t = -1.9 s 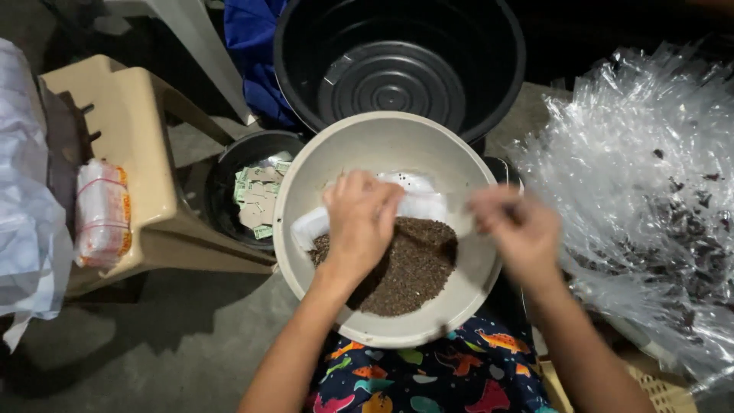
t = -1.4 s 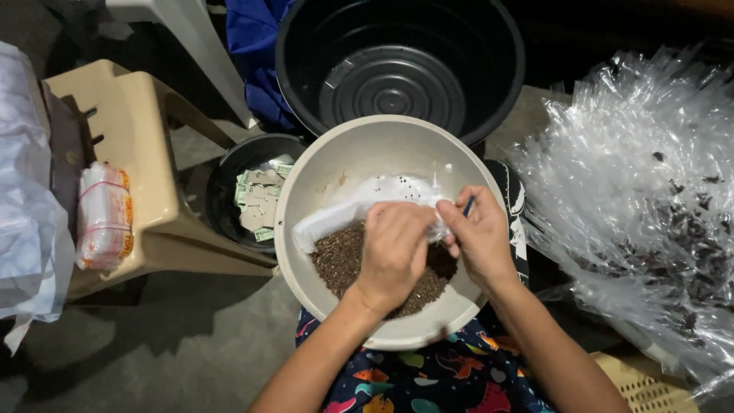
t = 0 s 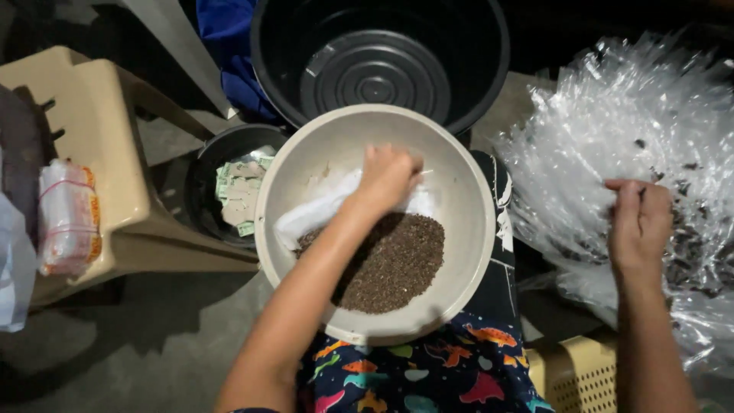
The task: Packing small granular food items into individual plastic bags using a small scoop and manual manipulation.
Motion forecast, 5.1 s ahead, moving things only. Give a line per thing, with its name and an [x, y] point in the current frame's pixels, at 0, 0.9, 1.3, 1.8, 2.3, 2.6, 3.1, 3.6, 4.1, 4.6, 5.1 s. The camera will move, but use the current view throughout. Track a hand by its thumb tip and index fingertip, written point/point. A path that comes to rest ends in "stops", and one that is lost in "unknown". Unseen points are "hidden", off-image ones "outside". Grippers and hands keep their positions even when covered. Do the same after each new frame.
small blue scoop: [640, 195] [411, 239] [445, 217] [440, 221] [472, 201] [479, 220] [442, 203] [464, 216] [597, 209] [560, 208] [398, 221]
small clear plastic bag: [417, 184] [363, 250] [405, 250] [405, 222] [428, 203] [417, 205] [417, 201] [423, 221] [574, 223] hidden hidden
small clear plastic bag: hidden hidden hidden hidden hidden hidden hidden hidden hidden [408, 186] [341, 237]
left hand: [422, 182]/[415, 181] [387, 240]/[360, 226] [434, 255]/[413, 227] [434, 230]/[421, 197] [427, 209]/[422, 202] [382, 190]/[390, 187] [401, 212]/[409, 211] [424, 245]/[424, 229] [423, 153]/[428, 137] [405, 171]/[405, 178] [359, 231]/[335, 222]
right hand: [626, 187]/[606, 186] [406, 233]/[402, 246] [447, 196]/[431, 204] [421, 230]/[414, 210] [432, 197]/[432, 194] [440, 219]/[441, 216] [421, 201]/[430, 199] [436, 224]/[432, 219] [567, 201]/[570, 198] [574, 183]/[544, 193] [396, 217]/[395, 223]

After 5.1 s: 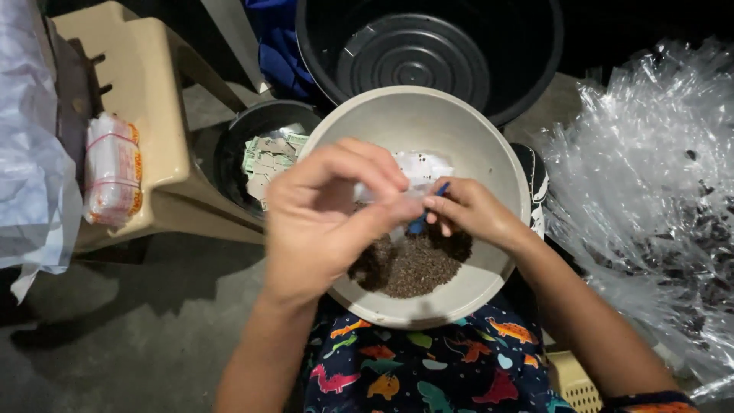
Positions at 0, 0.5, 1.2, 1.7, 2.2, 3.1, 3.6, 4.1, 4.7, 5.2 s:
small blue scoop: [428, 209] [483, 195] [453, 217] [446, 266] [470, 219] [569, 220] [622, 220] [424, 212] [494, 193] [436, 224]
small clear plastic bag: [400, 210] [431, 271] [437, 208] [420, 240] [443, 218] [536, 222] [596, 237] hidden hidden hidden
small clear plastic bag: hidden hidden hidden hidden hidden hidden [449, 181] [423, 196] [460, 239] [433, 207]
left hand: [419, 206]/[398, 194] [454, 254]/[432, 242] [476, 208]/[459, 182] [415, 184]/[427, 171] [445, 211]/[451, 198] [456, 104]/[457, 102] [460, 165]/[451, 176] [444, 188]/[428, 177] [467, 251]/[449, 231] [470, 172]/[449, 145]
right hand: [427, 204]/[425, 210] [485, 166]/[471, 184] [433, 232]/[431, 215] [450, 252]/[431, 254] [448, 220]/[447, 218] [542, 225]/[539, 222] [633, 200]/[601, 203] [425, 208]/[418, 212] [497, 168]/[481, 184] [416, 235]/[409, 224]

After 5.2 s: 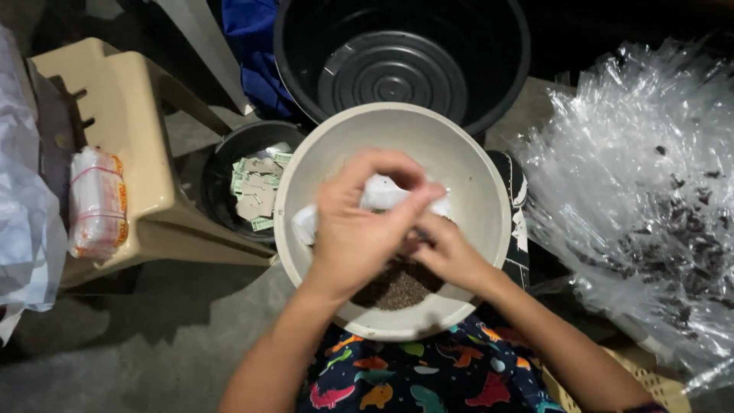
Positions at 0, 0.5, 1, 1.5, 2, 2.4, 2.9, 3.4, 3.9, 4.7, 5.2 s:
small blue scoop: [420, 235] [443, 217] [465, 200] [460, 235] [476, 260] [668, 215] [473, 213] [458, 213] [444, 214] [421, 235] [535, 176]
small clear plastic bag: [413, 220] [413, 221] [444, 220] [432, 245] [460, 256] hidden hidden hidden hidden hidden hidden
small clear plastic bag: hidden hidden hidden hidden hidden [436, 201] [411, 177] [399, 205] [408, 270] [420, 221] [449, 204]
left hand: [441, 186]/[419, 161] [396, 181]/[403, 180] [434, 219]/[446, 218] [434, 228]/[436, 223] [382, 120]/[384, 123] [436, 194]/[434, 193] [416, 165]/[414, 147] [415, 210]/[402, 196] [430, 270]/[410, 257] [434, 199]/[416, 186] [428, 219]/[436, 229]
right hand: [401, 248]/[393, 237] [448, 251]/[440, 255] [448, 199]/[456, 197] [441, 236]/[442, 252] [464, 251]/[461, 250] [645, 210]/[661, 199] [478, 196]/[462, 200] [395, 223]/[393, 215] [442, 190]/[435, 210] [401, 240]/[395, 234] [492, 166]/[490, 175]

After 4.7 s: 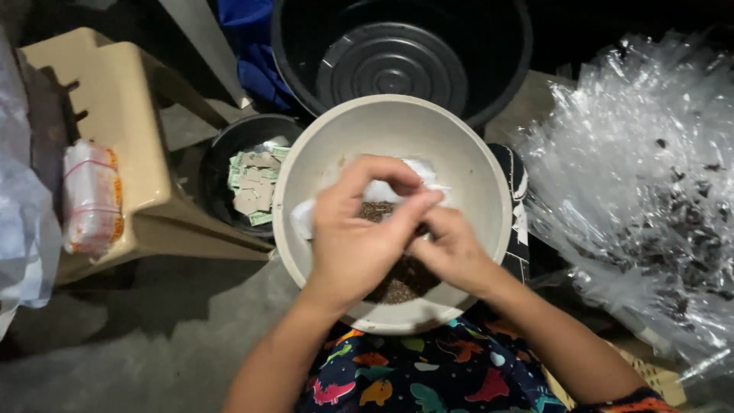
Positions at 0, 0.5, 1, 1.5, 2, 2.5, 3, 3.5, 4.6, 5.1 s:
small blue scoop: [422, 231] [538, 170] [470, 237] [467, 218] [459, 233] [691, 210] [569, 210] [440, 207] [456, 206] [433, 227]
small clear plastic bag: [422, 216] [451, 199] [429, 217] [432, 225] [418, 228] [669, 219] hidden hidden hidden hidden
small clear plastic bag: hidden hidden hidden hidden hidden [421, 225] [415, 228] [405, 210] [414, 265] [417, 225]
left hand: [437, 194]/[419, 180] [429, 213]/[438, 224] [420, 217]/[431, 204] [442, 229]/[441, 210] [401, 180]/[406, 180] [442, 181]/[444, 177] [430, 190]/[427, 202] [413, 205]/[420, 193] [433, 264]/[413, 250] [425, 193]/[405, 170]
right hand: [402, 236]/[396, 229] [494, 160]/[492, 169] [453, 241]/[435, 239] [437, 226]/[437, 215] [431, 231]/[427, 229] [665, 202]/[668, 199] [586, 183]/[557, 203] [440, 189]/[433, 194] [455, 178]/[444, 197] [428, 226]/[419, 218]

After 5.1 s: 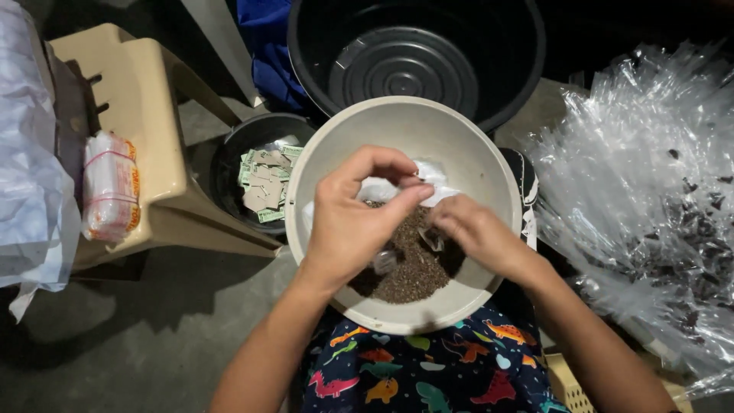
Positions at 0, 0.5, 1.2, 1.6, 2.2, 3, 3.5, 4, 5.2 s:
small blue scoop: [442, 227] [519, 195] [472, 208] [501, 207] [670, 212] [592, 189] [505, 212] [447, 204] hidden
small clear plastic bag: [427, 224] [446, 212] [436, 215] [463, 222] [651, 221] hidden hidden hidden hidden
small clear plastic bag: hidden hidden hidden hidden hidden [407, 202] [445, 204] [409, 200] [439, 211]
left hand: [437, 191]/[418, 168] [406, 184]/[413, 183] [443, 214]/[446, 197] [460, 218]/[460, 204] [447, 188]/[446, 172] [436, 211]/[432, 222] [449, 194]/[450, 191] [447, 193]/[455, 183] [465, 188]/[443, 168]
right hand: [436, 225]/[428, 218] [490, 188]/[480, 199] [441, 217]/[442, 206] [465, 202]/[466, 185] [643, 200]/[645, 208] [571, 174]/[578, 161] [514, 185]/[495, 186] [431, 209]/[421, 194] [432, 232]/[429, 206]

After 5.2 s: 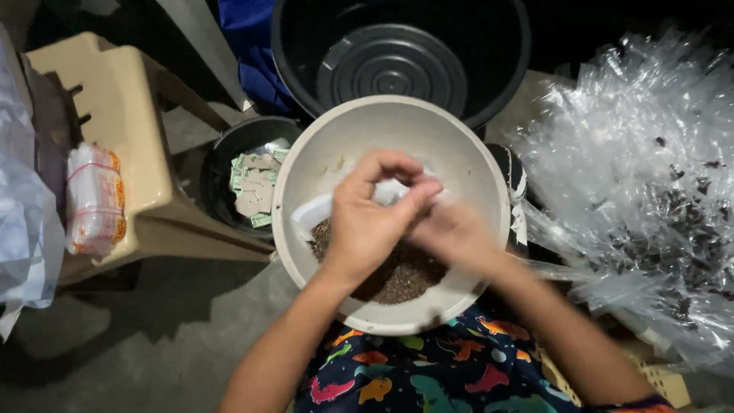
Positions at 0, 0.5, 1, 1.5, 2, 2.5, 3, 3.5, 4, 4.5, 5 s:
small blue scoop: hidden [540, 155] [453, 188] [467, 216] [497, 235] [664, 200] [537, 214] [423, 226] [481, 182] [543, 153] [541, 171]
small clear plastic bag: [422, 212] [473, 176] [437, 215] [436, 224] [471, 235] [646, 204] hidden hidden hidden hidden hidden
small clear plastic bag: hidden hidden hidden hidden hidden [428, 197] [433, 195] [401, 234] [433, 205] [467, 195] [476, 184]
left hand: [446, 188]/[422, 169] [416, 188]/[424, 199] [421, 217]/[436, 211] [433, 206]/[433, 199] [397, 106]/[401, 109] [418, 179]/[419, 195] [438, 191]/[445, 178] [423, 230]/[397, 219] [449, 213]/[428, 190] [421, 205]/[425, 227] [406, 193]/[413, 194]
right hand: [418, 232]/[414, 206] [505, 150]/[506, 159] [448, 182]/[444, 193] [453, 214]/[453, 224] [478, 231]/[474, 231] [641, 191]/[659, 185] [411, 204]/[406, 205] [417, 211]/[410, 227] [467, 182]/[457, 172] [497, 162]/[494, 166] [515, 161]/[506, 181]

